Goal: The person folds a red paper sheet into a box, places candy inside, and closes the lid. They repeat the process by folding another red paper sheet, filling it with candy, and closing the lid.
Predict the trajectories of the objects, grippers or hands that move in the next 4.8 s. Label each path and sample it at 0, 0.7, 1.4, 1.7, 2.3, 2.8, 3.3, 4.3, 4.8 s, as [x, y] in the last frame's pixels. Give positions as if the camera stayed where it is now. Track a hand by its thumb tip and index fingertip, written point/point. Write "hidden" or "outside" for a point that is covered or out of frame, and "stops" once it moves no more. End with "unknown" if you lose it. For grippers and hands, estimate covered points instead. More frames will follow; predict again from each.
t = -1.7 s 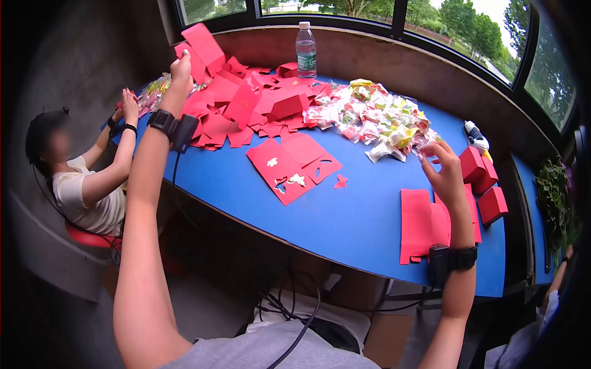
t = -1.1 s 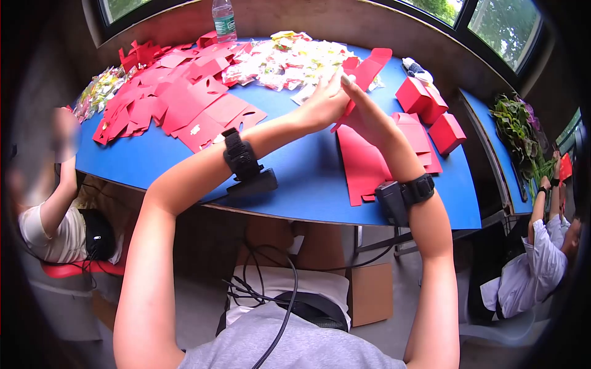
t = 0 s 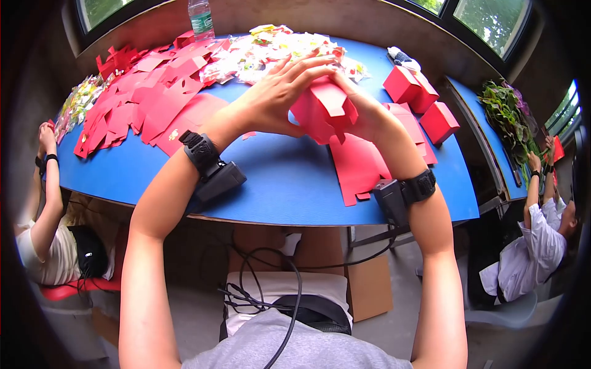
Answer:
red paper box: [323, 110] [307, 67] [307, 76] [306, 75] [307, 79] [304, 87] [308, 92] [301, 108] [304, 107]
left hand: [305, 127]/[337, 69] [317, 87]/[284, 27] [318, 95]/[309, 56] [315, 103]/[306, 52] [293, 59]/[307, 49] [299, 66]/[289, 50] [301, 66]/[307, 68] [306, 98]/[306, 84] [303, 89]/[303, 83]
right hand: [336, 65]/[312, 79] [308, 90]/[335, 37] [303, 93]/[309, 71] [307, 96]/[314, 75] [321, 85]/[320, 67] [321, 101]/[314, 84] [328, 85]/[332, 63] [319, 81]/[314, 91] [316, 91]/[310, 85]

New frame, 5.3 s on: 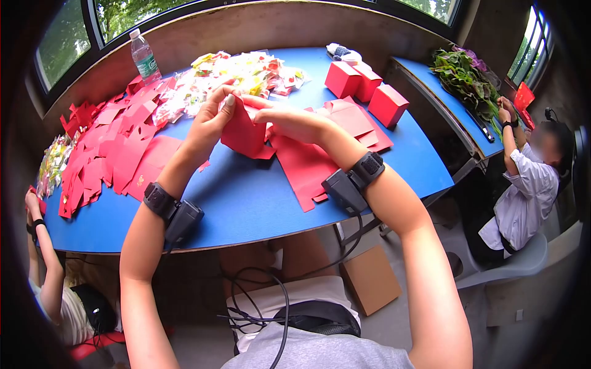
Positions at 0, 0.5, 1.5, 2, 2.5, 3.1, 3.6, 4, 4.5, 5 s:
red paper box: [245, 129] [244, 137] [251, 108] [250, 109] [258, 90] [269, 115] [265, 111] [255, 109] [256, 130] [253, 133]
left hand: [231, 97]/[240, 98] [224, 90]/[235, 93] [245, 105]/[238, 94] [247, 105]/[231, 82] [216, 85]/[226, 85] [249, 114]/[251, 99] [254, 138]/[260, 81] [252, 134]/[238, 93] [257, 141]/[251, 106] [195, 119]/[199, 102]
right hand: [251, 116]/[237, 100] [239, 126]/[237, 104] [243, 131]/[256, 84] [241, 130]/[252, 84] [244, 107]/[270, 58] [276, 76]/[258, 91] [272, 79]/[250, 90] [260, 79]/[261, 94] [251, 126]/[248, 104] [248, 146]/[242, 109]

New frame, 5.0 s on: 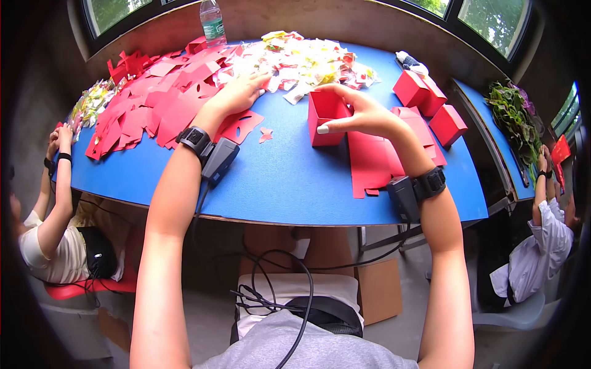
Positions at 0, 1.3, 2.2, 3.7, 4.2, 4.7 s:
red paper box: [327, 118] [318, 134] [317, 127] [309, 125] stops
white wrapped candy: hidden hidden hidden hidden [277, 61] [307, 111]
left hand: [261, 90]/[269, 74] [329, 98]/[321, 104] [279, 88]/[284, 73] [290, 77]/[289, 68] [289, 59]/[284, 35] [308, 99]/[312, 86]
right hand: [322, 129]/[318, 92] [317, 144]/[311, 99] [314, 143]/[311, 112] [305, 143]/[308, 87] [306, 143]/[311, 83] [305, 134]/[320, 76]

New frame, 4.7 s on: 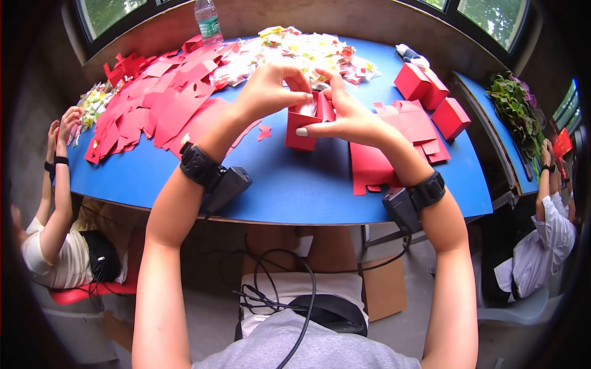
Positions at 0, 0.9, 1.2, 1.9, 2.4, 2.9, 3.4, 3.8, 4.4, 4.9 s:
red paper box: [306, 124] [310, 117] [310, 118] [311, 123] [310, 123] [308, 117] [308, 106] [307, 103] [302, 109] [303, 108]
white wrapped candy: hidden hidden [282, 79] [306, 97] [307, 97] [306, 107] [308, 100] [309, 94] hidden hidden
left hand: [307, 94]/[310, 81] [295, 98]/[293, 82] [287, 86]/[280, 75] [316, 97]/[323, 85] [315, 104]/[315, 95] [319, 102]/[321, 79] [308, 77]/[307, 80] [300, 84]/[301, 63] [312, 78]/[314, 67] [306, 71]/[311, 74]
right hand: [304, 130]/[318, 71] [311, 129]/[315, 75] [311, 130]/[314, 75] [312, 129]/[315, 83] [311, 130]/[314, 78] [314, 131]/[318, 66] [314, 101]/[349, 56] [315, 95]/[339, 59] [319, 97]/[313, 84] [313, 105]/[311, 86]

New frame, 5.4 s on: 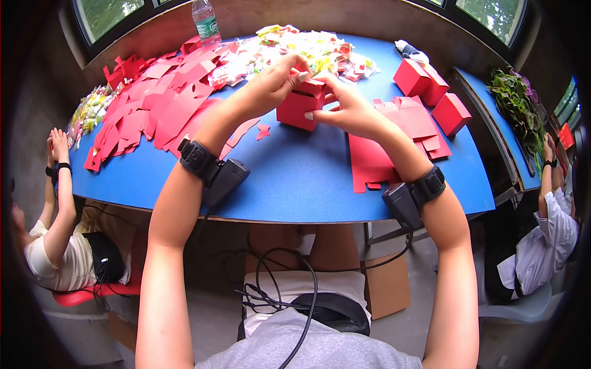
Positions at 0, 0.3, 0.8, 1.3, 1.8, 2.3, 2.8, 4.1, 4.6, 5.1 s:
red paper box: [300, 106] [300, 106] [299, 106] [396, 76] [395, 75] [390, 72] stops
red paper box: [370, 161] [370, 161] [370, 161] [370, 161] [370, 161] [367, 148] [299, 94] [271, 95] [305, 53] [270, 68]
left hand: [306, 76]/[305, 73] [307, 87]/[305, 81] [305, 101]/[312, 90] [294, 76]/[299, 67] [297, 82]/[301, 78] [304, 95]/[308, 90] [320, 103]/[317, 59] [303, 60]/[329, 75] [320, 70]/[320, 48] [298, 74]/[306, 41]
right hand: [308, 116]/[309, 82] [310, 117]/[310, 82] [308, 121]/[310, 85] [394, 71]/[414, 61] [394, 75]/[412, 67] [371, 147]/[370, 109] [357, 67]/[354, 66] [314, 115]/[302, 54] [311, 98]/[343, 39] [307, 105]/[332, 43]

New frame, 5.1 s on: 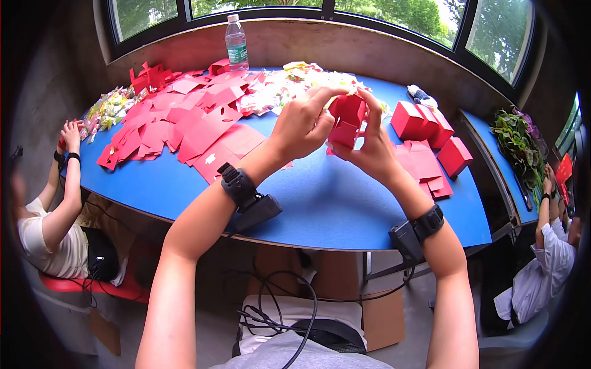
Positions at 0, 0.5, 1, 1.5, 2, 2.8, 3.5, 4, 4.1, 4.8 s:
left hand: [331, 116]/[340, 87] [328, 91]/[325, 88] [326, 100]/[331, 92] [352, 124]/[349, 97] [346, 111]/[343, 94] [350, 131]/[360, 116] [350, 132]/[347, 120] [348, 129]/[347, 119] [348, 129]/[347, 119] [341, 120]/[349, 100]
right hand: [333, 143]/[361, 91] [333, 144]/[353, 96] [333, 146]/[351, 108] [339, 137]/[356, 103] [338, 138]/[357, 104] [345, 133]/[365, 107] [342, 129]/[371, 105] [347, 127]/[372, 103] [345, 129]/[365, 108] [339, 129]/[372, 101]

